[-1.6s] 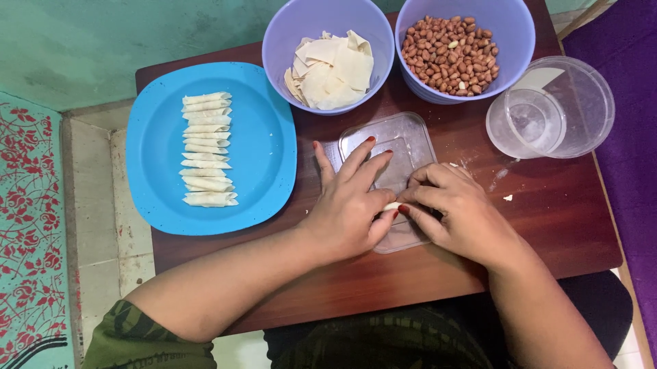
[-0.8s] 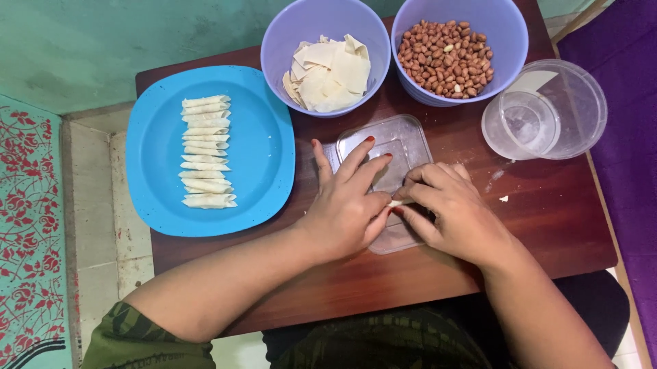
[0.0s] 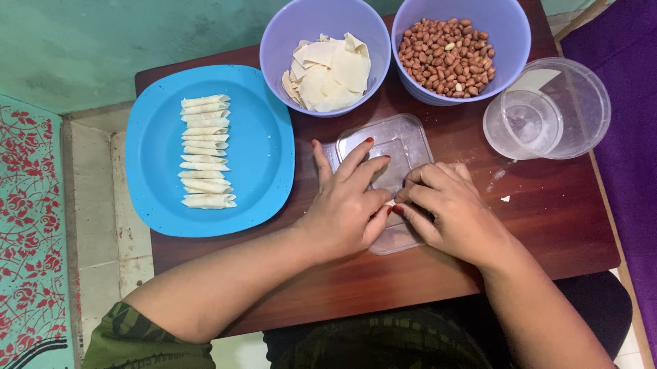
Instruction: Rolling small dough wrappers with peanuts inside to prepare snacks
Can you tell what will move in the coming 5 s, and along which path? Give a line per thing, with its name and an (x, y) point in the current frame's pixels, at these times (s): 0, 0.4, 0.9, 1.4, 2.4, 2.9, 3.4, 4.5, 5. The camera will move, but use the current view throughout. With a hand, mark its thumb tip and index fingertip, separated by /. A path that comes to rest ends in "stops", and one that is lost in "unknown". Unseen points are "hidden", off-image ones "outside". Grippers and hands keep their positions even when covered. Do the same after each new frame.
small white dough wrapper roll: (391, 203) (392, 203) (391, 202) (394, 201) (389, 196) (393, 193) (387, 191) (377, 171) (382, 176)
clear rectangular plastic lid: (390, 183) (390, 183) (390, 183) (390, 183) (390, 183) (390, 183) (390, 183) (386, 168) (385, 168)
left hand: (386, 205)/(385, 197) (386, 205)/(386, 197) (385, 203)/(384, 195) (385, 202)/(382, 195) (382, 196)/(380, 191) (382, 193)/(378, 190) (390, 199)/(384, 181) (391, 238)/(388, 228) (375, 177)/(375, 171)
right hand: (396, 208)/(407, 204) (397, 207)/(406, 204) (399, 205)/(404, 198) (400, 212)/(404, 194) (395, 201)/(395, 195) (395, 201)/(394, 189) (395, 195)/(396, 186) (386, 173)/(388, 167) (390, 182)/(389, 173)

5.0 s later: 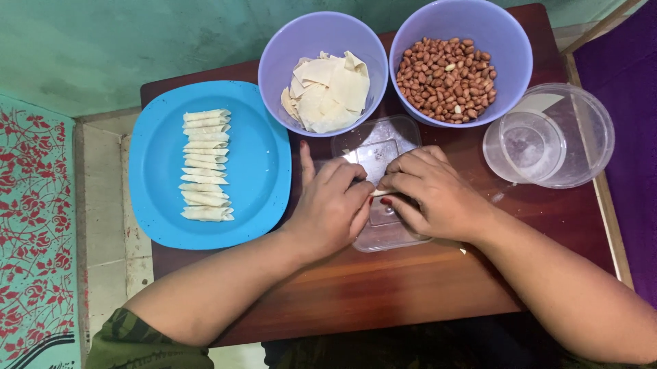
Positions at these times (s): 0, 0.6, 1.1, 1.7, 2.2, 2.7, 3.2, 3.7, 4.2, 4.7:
small white dough wrapper roll: (378, 192) (378, 195) (377, 194) (381, 196) (378, 195) (377, 194) (380, 193) (381, 196) (392, 198) (388, 201)
left hand: (371, 193)/(371, 187) (376, 197)/(371, 192) (375, 196)/(372, 189) (375, 197)/(372, 192) (375, 198)/(373, 189) (375, 198)/(372, 189) (375, 194)/(372, 188) (376, 200)/(372, 193) stops

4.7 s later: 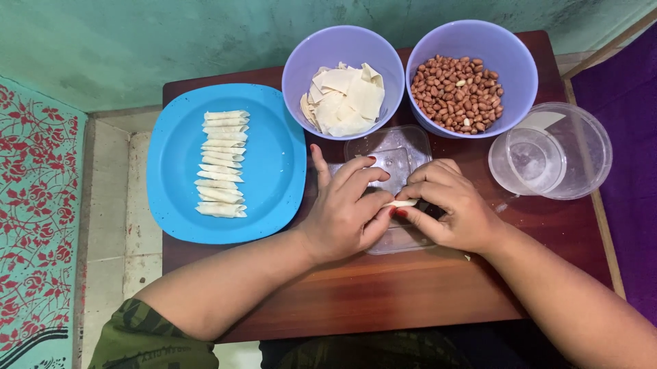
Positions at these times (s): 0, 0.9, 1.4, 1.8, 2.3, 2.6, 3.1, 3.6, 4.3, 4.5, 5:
small white dough wrapper roll: (400, 204) (368, 195) (207, 94) (217, 106) (218, 107) (219, 107) (219, 107) (256, 134) (328, 190) (329, 193) (341, 152)
left hand: (393, 204)/(390, 198) (358, 201)/(362, 192) (188, 102)/(193, 90) (200, 110)/(199, 99) (206, 124)/(204, 113) (207, 124)/(204, 114) (204, 125)/(200, 117) (233, 145)/(236, 140) (305, 189)/(316, 183) (310, 191)/(316, 188) (325, 176)/(314, 167)
right hand: (400, 210)/(401, 199) (397, 209)/(394, 191) (400, 205)/(391, 190) (397, 208)/(391, 192) (392, 212)/(386, 196) (392, 212)/(386, 199) (392, 212)/(386, 198) (391, 211)/(388, 192) (336, 197)/(327, 195) (343, 195)/(325, 194) (364, 160)/(353, 142)

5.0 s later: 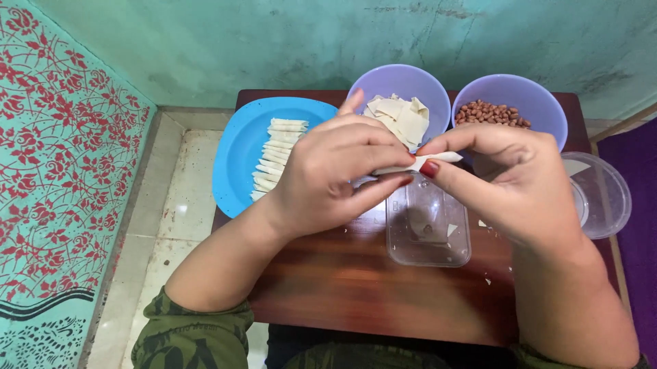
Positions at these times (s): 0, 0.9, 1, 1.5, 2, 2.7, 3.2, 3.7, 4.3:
small white dough wrapper roll: (419, 163) (321, 131) (300, 133) (292, 121) stops
left hand: (408, 177)/(408, 165) (304, 138)/(309, 124) (284, 135)/(290, 130) (272, 129)/(279, 133) (276, 134)/(268, 136) (272, 129)/(269, 132) (336, 158)/(331, 155) (462, 354)/(454, 344) (459, 332)/(451, 328)
right hand: (435, 173)/(429, 157) (436, 167)/(432, 140) (437, 167)/(433, 139) (429, 171)/(427, 147) (419, 175)/(423, 153) (423, 175)/(425, 157) (452, 137)/(449, 127) (420, 124)/(421, 119) (413, 122)/(412, 108)

